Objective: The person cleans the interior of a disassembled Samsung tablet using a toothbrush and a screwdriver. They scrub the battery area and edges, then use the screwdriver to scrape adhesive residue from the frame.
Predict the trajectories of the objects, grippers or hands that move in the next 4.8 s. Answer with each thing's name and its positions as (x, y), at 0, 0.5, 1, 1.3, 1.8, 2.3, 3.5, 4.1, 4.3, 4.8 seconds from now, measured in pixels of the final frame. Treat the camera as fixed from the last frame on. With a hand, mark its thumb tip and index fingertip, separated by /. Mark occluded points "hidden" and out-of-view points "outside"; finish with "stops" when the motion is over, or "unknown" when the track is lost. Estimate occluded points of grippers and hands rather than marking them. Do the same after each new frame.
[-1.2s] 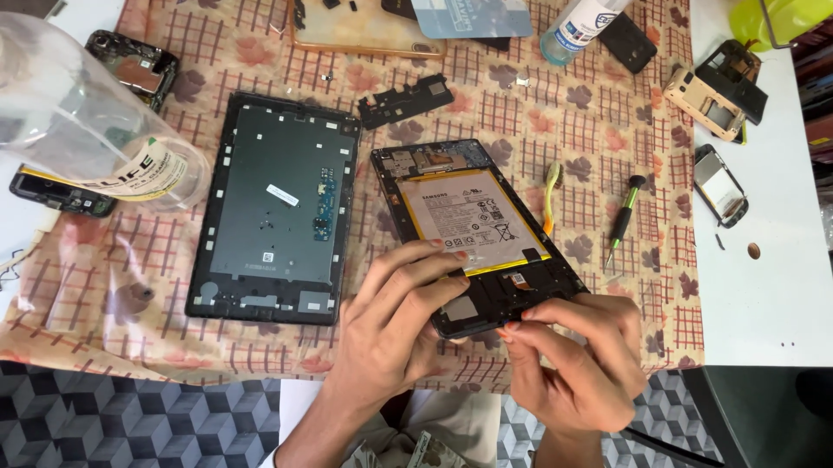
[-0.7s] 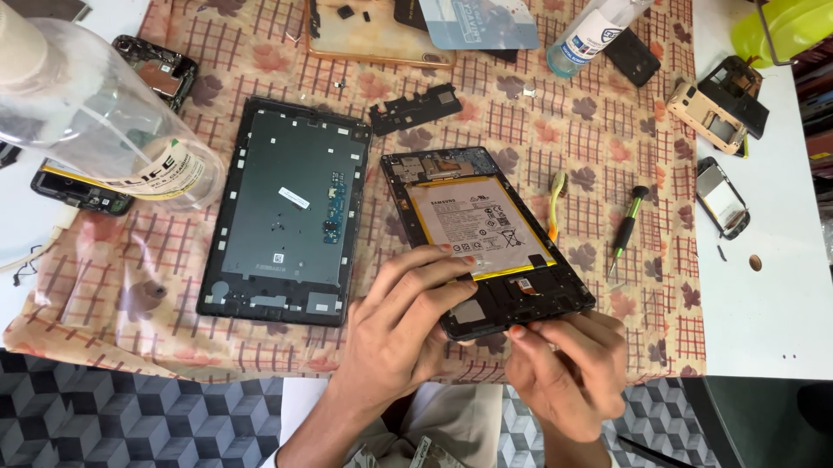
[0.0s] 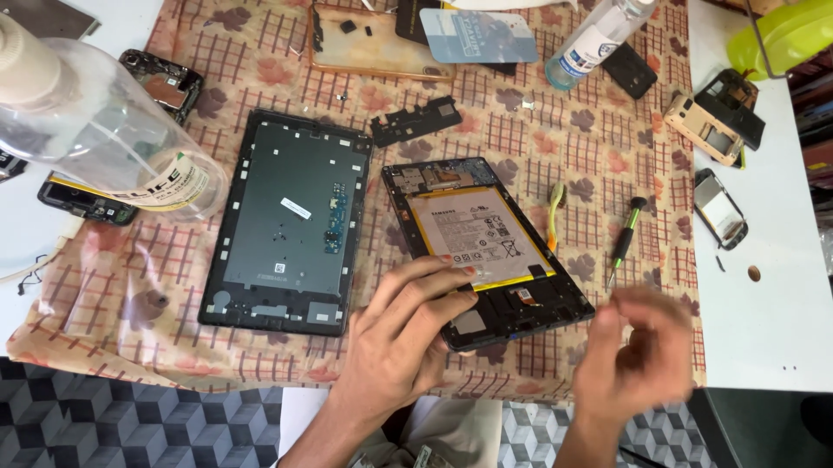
opened Samsung tablet with exposed battery: (482, 251) (488, 247) (488, 244) (488, 249) (483, 250) (484, 253) (470, 277) (473, 268) (485, 277) (471, 275)
yellow toothbrush: (552, 217) (549, 206) (605, 353) (551, 354) (550, 354) (558, 354) (645, 285) (615, 391) (612, 404) (554, 395)
left hand: (428, 321)/(465, 293) (423, 323)/(463, 292) (429, 324)/(469, 291) (430, 325)/(466, 293) (434, 321)/(466, 293) (430, 327)/(465, 295) (464, 318)/(489, 291) (465, 307)/(479, 283) (455, 302)/(476, 282) (452, 302)/(469, 287)
right hand: (582, 300)/(597, 288) (538, 278)/(555, 245) (614, 348)/(602, 336) (572, 351)/(567, 348) (570, 351)/(565, 346) (573, 350)/(569, 342) (630, 284)/(593, 252) (610, 393)/(562, 389) (616, 409)/(575, 384) (580, 385)/(560, 371)

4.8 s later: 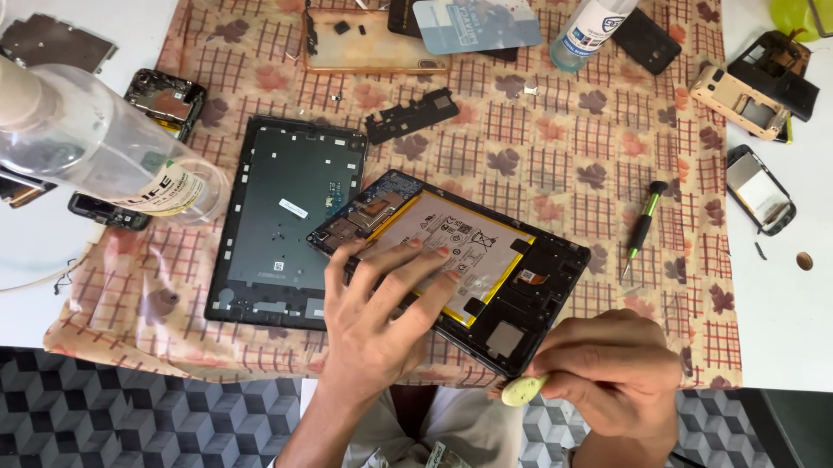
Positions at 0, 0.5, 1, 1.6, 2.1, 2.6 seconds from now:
opened Samsung tablet with exposed battery: (453, 268) (453, 266) (451, 272) (449, 272) (451, 276) (456, 250)
yellow toothbrush: (525, 387) (547, 373) (541, 378) (535, 376) (549, 359) (600, 237)
left hand: (437, 295)/(449, 279) (437, 296)/(449, 282) (432, 298)/(446, 283) (432, 306)/(442, 283) (423, 301)/(443, 284) (452, 302)/(483, 279)
right hand: (571, 381)/(555, 367) (578, 361)/(563, 351) (581, 362)/(561, 355) (577, 358)/(560, 349) (588, 353)/(563, 346) (611, 290)/(617, 236)

